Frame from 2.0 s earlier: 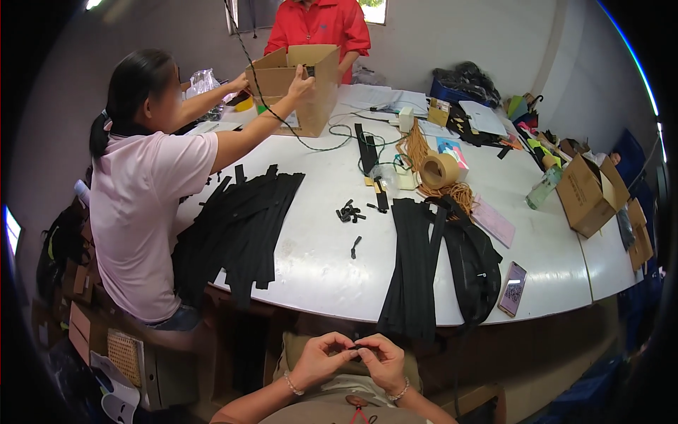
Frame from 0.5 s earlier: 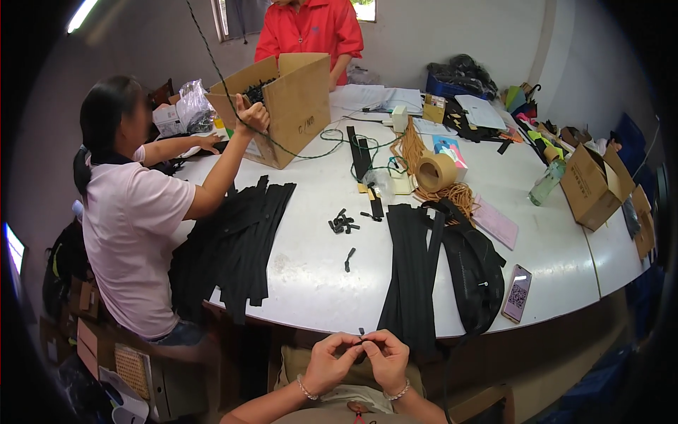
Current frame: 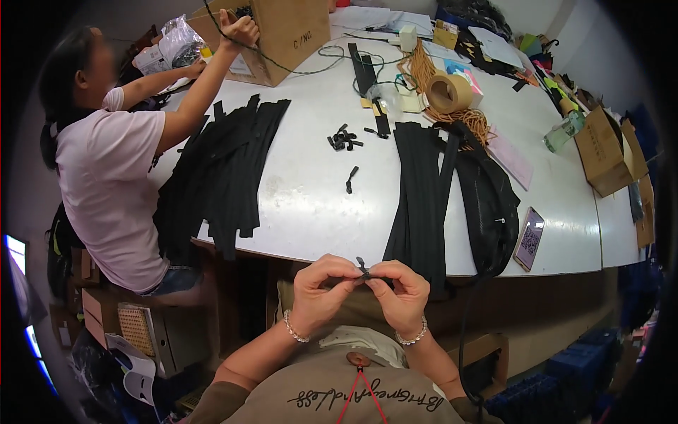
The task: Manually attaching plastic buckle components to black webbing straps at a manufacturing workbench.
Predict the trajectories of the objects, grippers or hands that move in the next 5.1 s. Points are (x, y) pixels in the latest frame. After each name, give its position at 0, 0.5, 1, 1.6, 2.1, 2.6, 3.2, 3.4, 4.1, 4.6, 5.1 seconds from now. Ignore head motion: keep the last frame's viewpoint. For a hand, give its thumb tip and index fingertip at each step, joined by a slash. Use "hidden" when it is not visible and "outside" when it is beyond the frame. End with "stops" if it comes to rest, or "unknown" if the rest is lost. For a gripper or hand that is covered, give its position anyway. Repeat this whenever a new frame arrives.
black zipper strip: (362, 278) (364, 285) (364, 291) (362, 299) (361, 304) (351, 306) (348, 303) stops
black zipper slider with pull tab: (363, 269) (367, 277) (367, 285) (365, 290) (364, 293) (355, 289) (353, 280) (354, 280) (352, 284) (352, 284) (353, 292)
left hand: (355, 282)/(357, 275) (355, 288)/(357, 281) (361, 293)/(359, 285) (359, 286)/(362, 277) (360, 295)/(361, 289) (350, 290)/(349, 284) (348, 282)/(348, 281) (350, 281)/(349, 279) (346, 284)/(347, 282) (345, 285)/(345, 281) (347, 293)/(344, 288)
right hand: (371, 282)/(374, 274) (371, 287)/(375, 282) (375, 290)/(375, 286) (373, 292)/(375, 292) (371, 293)/(373, 297) (361, 292)/(360, 298) (360, 284)/(360, 285) (361, 283)/(361, 284) (359, 282)/(362, 283) (360, 285)/(360, 285) (358, 295)/(359, 290)

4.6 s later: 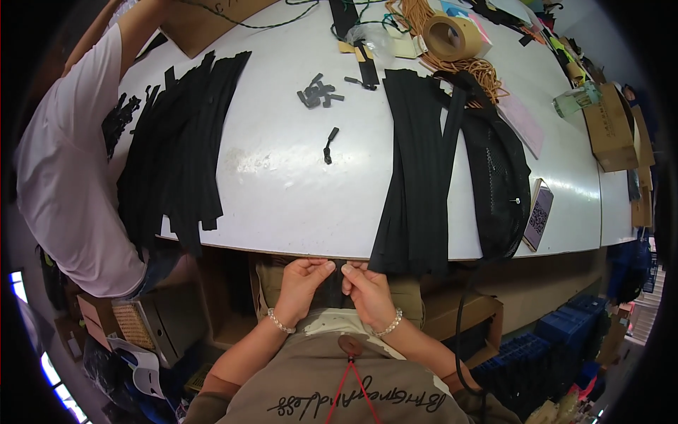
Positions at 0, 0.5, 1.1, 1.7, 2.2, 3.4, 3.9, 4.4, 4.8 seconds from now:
black zipper strip: (335, 288) (339, 289) (343, 290) (346, 284) (346, 289) (352, 272) (348, 283) (347, 290) (348, 294)
black zipper slider with pull tab: (339, 266) (341, 278) (344, 282) (350, 270) (349, 268) (353, 262) (349, 262) (349, 279) (347, 278)
left hand: (331, 267)/(331, 263) (334, 280)/(331, 275) (340, 287)/(341, 275) (343, 277)/(344, 263) (346, 279)/(347, 271) (347, 266)/(356, 255) (343, 266)/(346, 255) (345, 288)/(340, 272) (344, 290)/(339, 281)
right hand: (349, 268)/(348, 268) (347, 282)/(348, 276) (349, 288)/(349, 282) (349, 282)/(354, 281) (356, 284)/(358, 281) (359, 267)/(367, 278) (360, 273)/(362, 268) (353, 287)/(355, 274) (354, 290)/(356, 280)

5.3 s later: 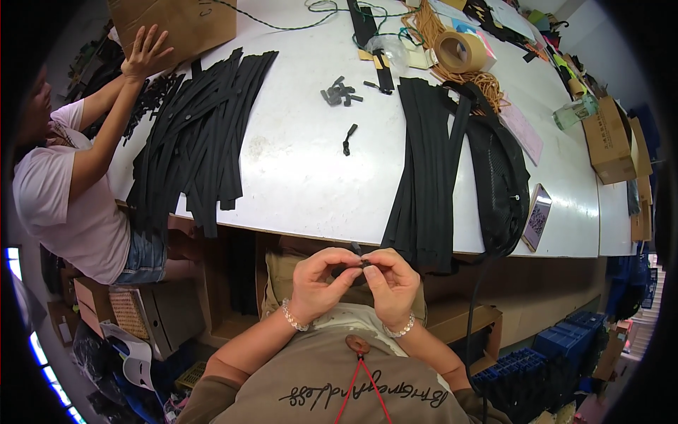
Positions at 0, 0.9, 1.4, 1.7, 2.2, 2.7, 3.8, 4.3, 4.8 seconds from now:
black zipper slider with pull tab: (360, 260) (349, 269) (350, 274) (353, 273) (348, 270) (351, 272) (350, 268) stops
left hand: (357, 273)/(355, 261) (343, 264)/(349, 256) (347, 274)/(352, 265) (349, 276)/(355, 268) (344, 266)/(347, 256) (347, 274)/(350, 265) (343, 272)/(342, 267) (343, 253)/(346, 253) (346, 254)/(348, 254)
right hand: (368, 269)/(369, 258) (360, 268)/(365, 273) (362, 276)/(370, 280) (362, 277)/(371, 281) (352, 275)/(358, 276) (357, 278)/(361, 282) (356, 272)/(356, 270) (360, 256)/(362, 254) (361, 255)/(365, 253)

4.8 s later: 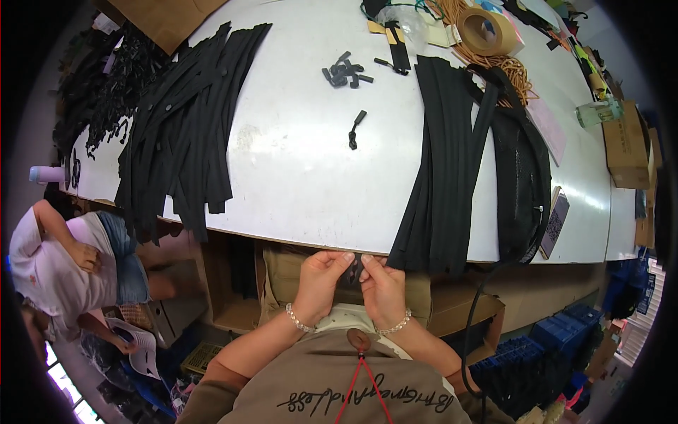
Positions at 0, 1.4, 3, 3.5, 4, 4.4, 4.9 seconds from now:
black zipper strip: (352, 278) (353, 275) (354, 274) (351, 295) (347, 294) (346, 289) (357, 315)
black zipper slider with pull tab: (355, 267) (356, 266) (356, 262) (353, 266) (349, 271) (344, 276) (353, 294)
left hand: (350, 256)/(352, 255) (350, 257)/(351, 256) (349, 253)/(357, 253) (356, 295)/(361, 283) (347, 270)/(344, 270) (338, 252)/(342, 256) (352, 282)/(351, 287)
right hand: (367, 257)/(371, 255) (365, 261)/(367, 259) (367, 257)/(370, 261) (369, 276)/(358, 256) (354, 271)/(347, 266) (352, 270)/(345, 268) (354, 293)/(349, 291)

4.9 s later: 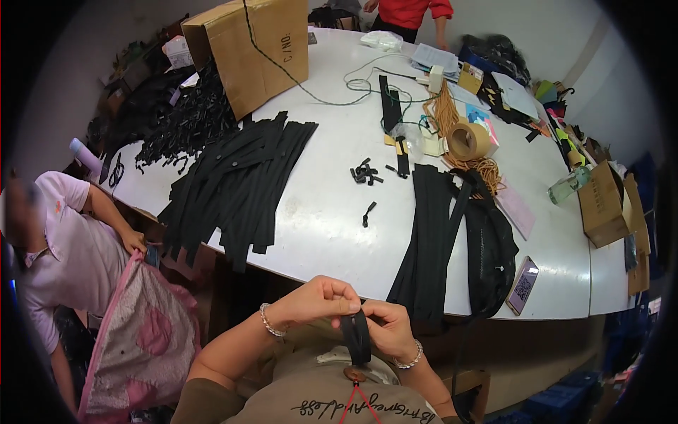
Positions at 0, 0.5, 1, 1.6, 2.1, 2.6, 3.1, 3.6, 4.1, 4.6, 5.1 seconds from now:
black zipper strip: (356, 335) (353, 324) (347, 328) (346, 328) (351, 321) (348, 306) (352, 290) (292, 238) (338, 281) (315, 304) (219, 215)
black zipper slider with pull tab: (354, 321) (350, 313) (345, 316) (345, 332) (352, 324) (348, 301) (351, 297) hidden hidden hidden hidden
left hand: (356, 305)/(354, 312) (354, 287)/(351, 301) (354, 294)/(349, 307) (345, 280)/(341, 294) (355, 298)/(362, 294) (349, 264)/(359, 270) (347, 279)/(358, 276) (292, 259)/(297, 247) (336, 298)/(341, 288) (313, 302)/(319, 301) (222, 218)/(220, 240)
right hand: (355, 320)/(351, 319) (353, 309)/(353, 311) (351, 311)/(348, 312) (355, 336)/(351, 333) (354, 322)/(350, 320) (354, 311)/(349, 310) (354, 306)/(349, 305) (354, 310)/(352, 296) (336, 298)/(335, 280) (326, 326)/(328, 323) (333, 324)/(332, 305)

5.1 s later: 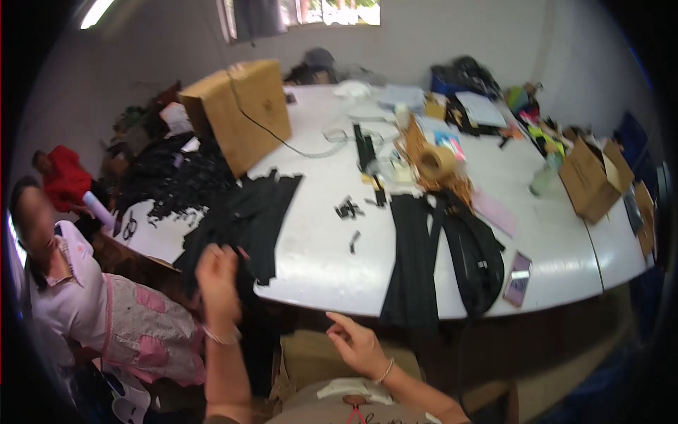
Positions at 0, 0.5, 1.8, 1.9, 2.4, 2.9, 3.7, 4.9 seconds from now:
black zipper strip: hidden hidden (331, 338) (333, 340) (339, 345) (342, 343) (329, 320) (357, 343)
left hand: (233, 247)/(232, 265) (259, 228)/(249, 215) (350, 301)/(337, 314) (354, 305)/(340, 318) (362, 316)/(349, 327) unknown
right hand: (336, 337)/(333, 320) (398, 281)/(398, 279) (374, 298)/(363, 296) (371, 296)/(361, 293) (365, 301)/(364, 303) (366, 299)/(365, 302) (381, 327)/(381, 323) (364, 334)/(374, 341)

